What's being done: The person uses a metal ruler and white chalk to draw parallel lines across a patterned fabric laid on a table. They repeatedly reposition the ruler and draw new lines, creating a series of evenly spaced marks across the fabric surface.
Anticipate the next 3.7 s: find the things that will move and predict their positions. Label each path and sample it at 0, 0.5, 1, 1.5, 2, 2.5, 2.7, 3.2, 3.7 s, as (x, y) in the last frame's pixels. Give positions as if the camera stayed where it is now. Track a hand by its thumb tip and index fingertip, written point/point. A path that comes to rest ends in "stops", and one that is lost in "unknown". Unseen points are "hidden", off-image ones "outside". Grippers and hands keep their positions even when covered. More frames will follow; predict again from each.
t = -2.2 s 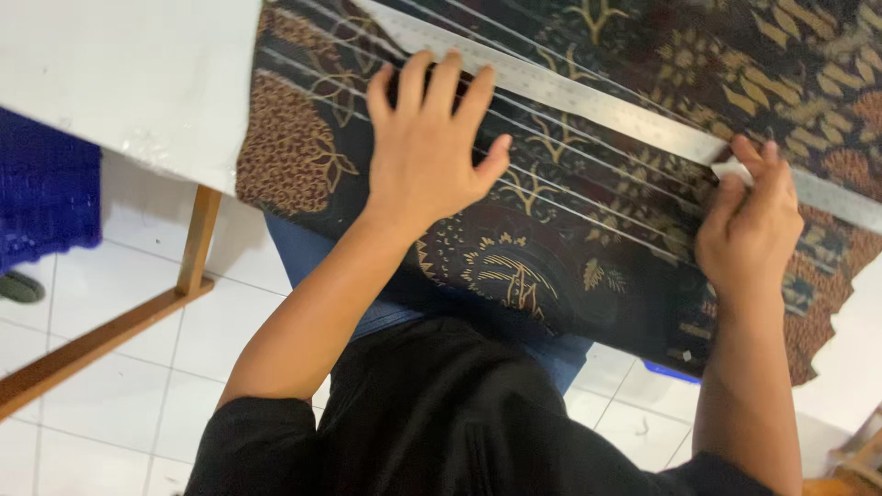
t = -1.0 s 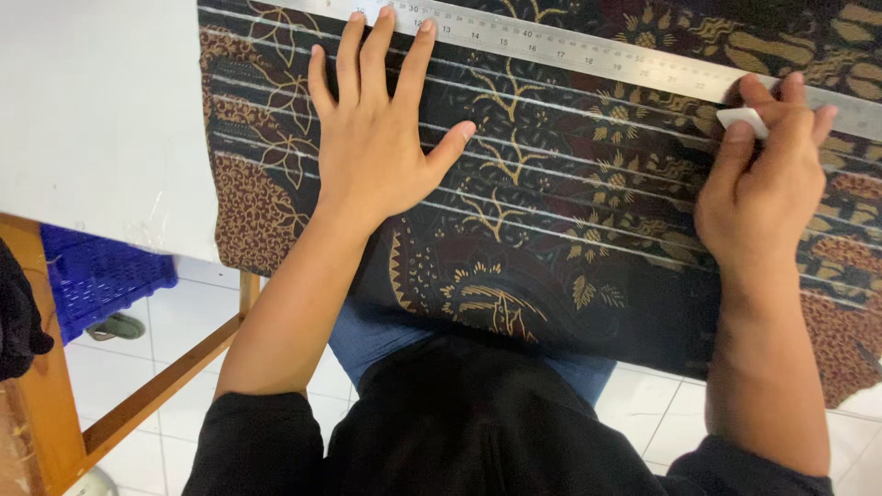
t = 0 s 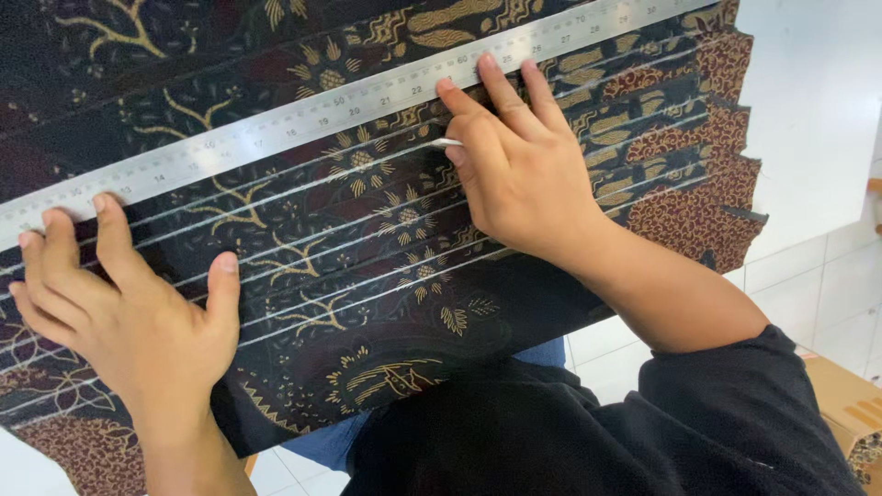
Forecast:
long metal ruler: (342, 107) (343, 105) (342, 103) (341, 101) (345, 100) (345, 98) (342, 88) (287, 84) (263, 88)
white tailor's chalk: (446, 142) (447, 135) (450, 129) (449, 128) (456, 127) (458, 124) (458, 118) (454, 104) (439, 85)
left hand: (227, 253)/(103, 205) (230, 248)/(110, 206) (226, 258)/(108, 212) (233, 251)/(113, 206) (230, 255)/(111, 206) (234, 253)/(111, 205) (227, 247)/(95, 204) (199, 240)/(42, 194) (183, 245)/(7, 215)
right hand: (453, 146)/(459, 126) (454, 142)/(458, 126) (457, 134)/(459, 115) (456, 134)/(458, 115) (461, 135)/(466, 115) (464, 131)/(467, 114) (462, 125)/(467, 107) (451, 103)/(449, 54) (457, 94)/(446, 69)

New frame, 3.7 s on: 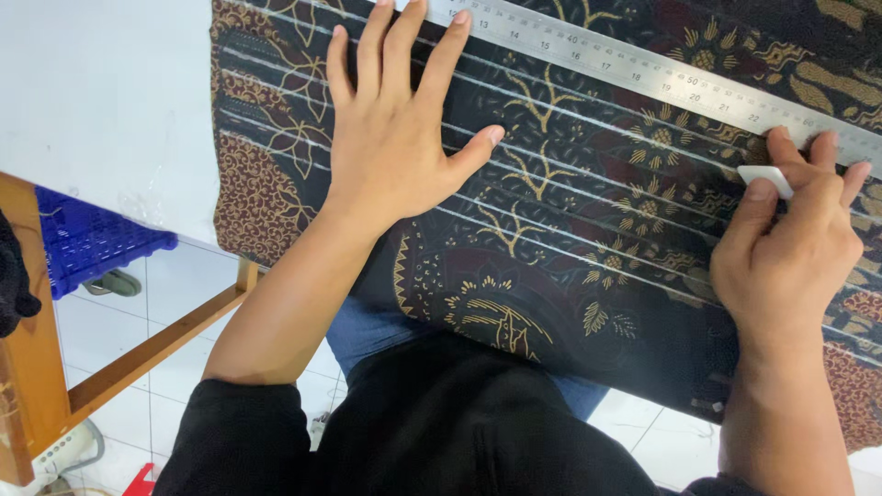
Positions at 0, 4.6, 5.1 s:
long metal ruler: (690, 88) (687, 108) (690, 76)
left hand: (494, 130)/(459, 19) (481, 146)/(470, 51) (473, 136)/(468, 43)

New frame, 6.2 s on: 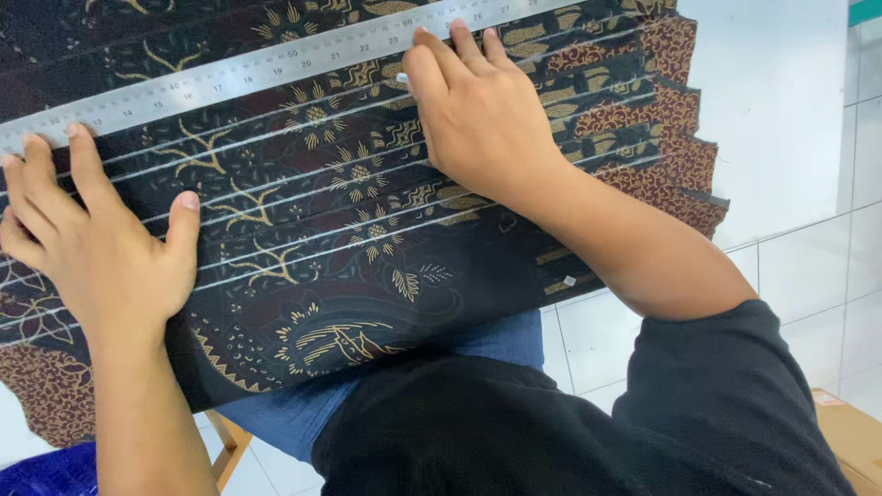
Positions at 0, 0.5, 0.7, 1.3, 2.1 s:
long metal ruler: (292, 59) (295, 58) (297, 56) (303, 53) (216, 81)
left hand: (186, 207)/(77, 146) (200, 199)/(73, 146) (202, 201)/(78, 150) (205, 197)/(77, 145) (176, 229)/(6, 179)
right hand: (422, 90)/(425, 57) (418, 83)/(422, 62) (421, 82)/(427, 68) (422, 86)/(426, 71) (397, 87)/(392, 71)

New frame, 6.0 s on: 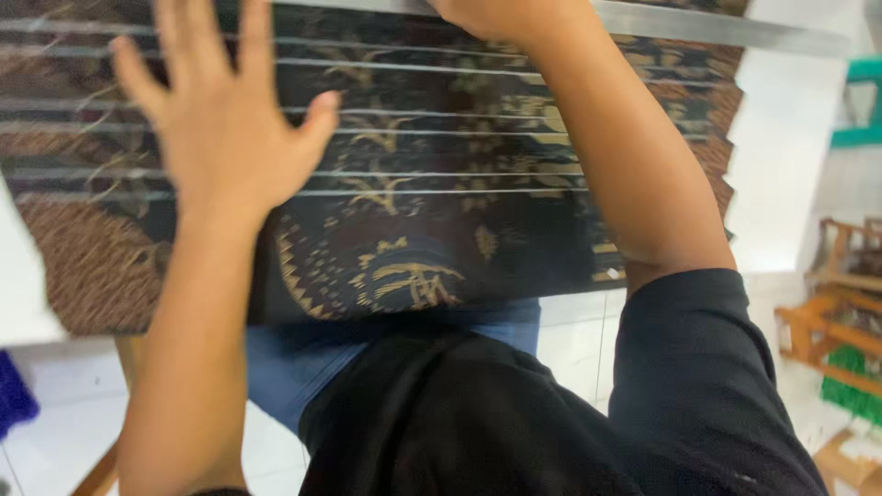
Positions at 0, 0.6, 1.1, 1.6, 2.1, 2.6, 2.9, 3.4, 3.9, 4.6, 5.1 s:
long metal ruler: (462, 7) (475, 3) (461, 10) (461, 34) (462, 57) (473, 55) (461, 66) (456, 85) (462, 83) (471, 78) (469, 87)
white tailor's chalk: hidden hidden (636, 69) (629, 94) (621, 119) (608, 123) (600, 130) (600, 139) (608, 139) (612, 126) (619, 140)
dark patterned batik fabric: (420, 96) (420, 96) (412, 100) (408, 153) (416, 132) (424, 146) stops
left hand: (326, 94)/outside (337, 93)/outside (332, 100)/outside (308, 128)/(257, 43) (335, 141)/(265, 43) (323, 129)/(273, 49) (321, 135)/(271, 67) (312, 146)/(265, 87) (296, 158)/(263, 89) (315, 142)/(271, 73) (313, 154)/(267, 83)

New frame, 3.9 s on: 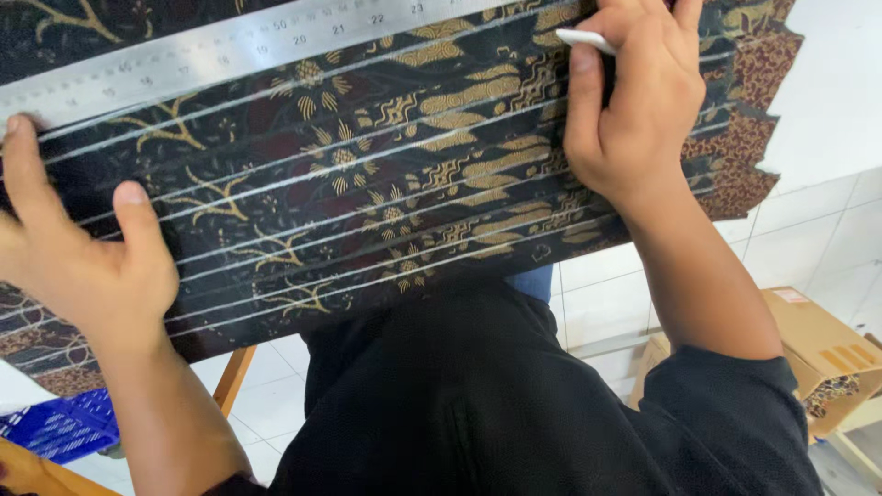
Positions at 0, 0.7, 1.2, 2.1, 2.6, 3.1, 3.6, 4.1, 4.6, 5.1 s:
long metal ruler: (283, 34) (276, 40) (287, 51) (279, 53) (249, 44) (235, 36) (227, 31) (226, 28) (232, 26) (220, 21)
white tailor's chalk: (584, 39) (578, 30) (595, 52) (595, 46) (596, 12) outside (582, 3) (582, 0) outside outside
left hand: (137, 217)/(35, 156) (135, 205)/(17, 142) (147, 213)/(28, 151) (142, 217)/(21, 153) (107, 221)/outside (113, 230)/outside (111, 214)/outside (112, 215)/outside (108, 212)/outside (103, 208)/outside
right hand: (592, 42)/(588, 41) (587, 45)/(587, 27) (595, 54)/(595, 38) (594, 42)/outside (587, 16)/outside (586, 7)/outside (581, 7)/outside (584, 6)/outside outside outside

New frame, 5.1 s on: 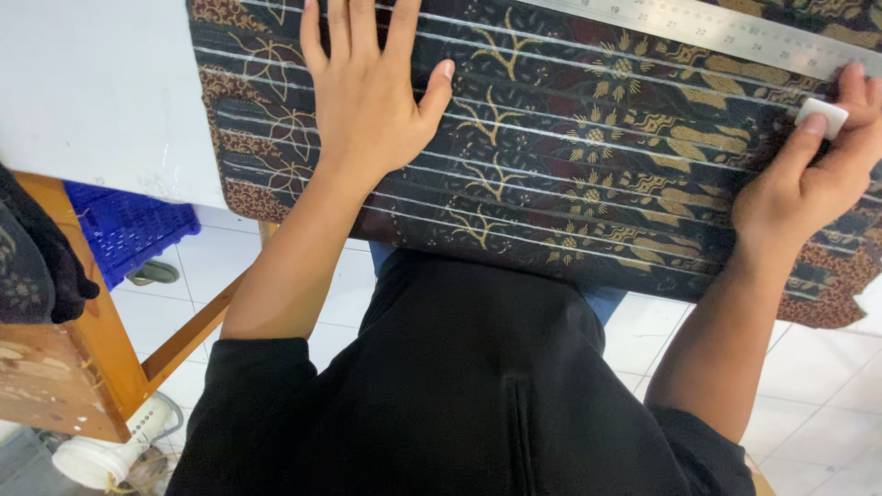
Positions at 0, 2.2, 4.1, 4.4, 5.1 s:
long metal ruler: (644, 12) (668, 26) (667, 54) (671, 50) (625, 29)
left hand: (439, 65)/outside (472, 71)/outside (435, 80)/outside (444, 91)/(439, 4) (434, 93)/(438, 17)

